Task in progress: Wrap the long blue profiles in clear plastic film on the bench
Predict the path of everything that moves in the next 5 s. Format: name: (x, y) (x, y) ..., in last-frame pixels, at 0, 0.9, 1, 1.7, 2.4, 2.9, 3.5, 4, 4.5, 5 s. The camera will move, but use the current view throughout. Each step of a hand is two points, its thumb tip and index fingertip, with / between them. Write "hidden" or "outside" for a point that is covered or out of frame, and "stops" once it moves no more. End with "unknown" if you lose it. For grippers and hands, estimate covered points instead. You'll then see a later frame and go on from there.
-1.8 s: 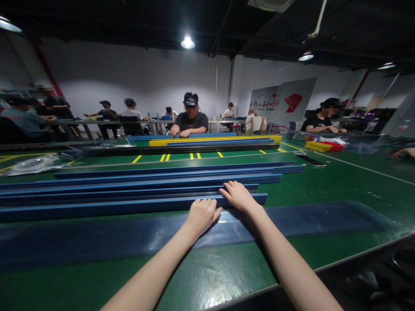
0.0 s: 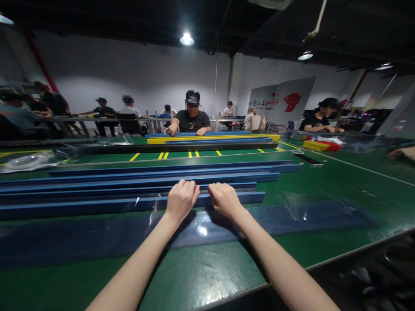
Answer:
clear plastic film sheet: (182, 210) (182, 194) (181, 193) (177, 196) (171, 195) (171, 195) (168, 195) stops
left hand: (198, 186)/(193, 192) (210, 207)/(212, 188) (209, 204)/(212, 187) (209, 202)/(211, 189) (206, 197)/(202, 187) (209, 200)/(209, 189) (198, 188)/(190, 190) (209, 200)/(208, 188) (205, 195)/(204, 189) (199, 189)/(194, 189)
right hand: (210, 192)/(210, 195) (243, 173)/(237, 173) (245, 172)/(240, 172) (217, 188)/(215, 184) (224, 186)/(223, 185) (216, 188)/(216, 182) (231, 179)/(234, 187) (214, 190)/(216, 191) (223, 184)/(226, 188) (228, 180)/(233, 187)

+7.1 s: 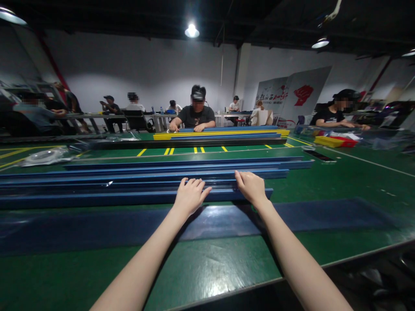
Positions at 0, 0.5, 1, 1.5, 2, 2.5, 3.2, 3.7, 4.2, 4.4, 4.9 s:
left hand: (210, 188)/(206, 186) (217, 196)/(216, 188) (217, 197)/(218, 190) (229, 192)/(228, 194) (236, 191)/(236, 194) (235, 195)/(238, 190) (237, 195)/(235, 187) stops
right hand: (236, 173)/(239, 182) (229, 177)/(232, 185) (263, 166)/(259, 171) (271, 176)/(266, 187) (272, 177)/(269, 188) (270, 180)/(269, 189) (265, 178)/(266, 185) stops

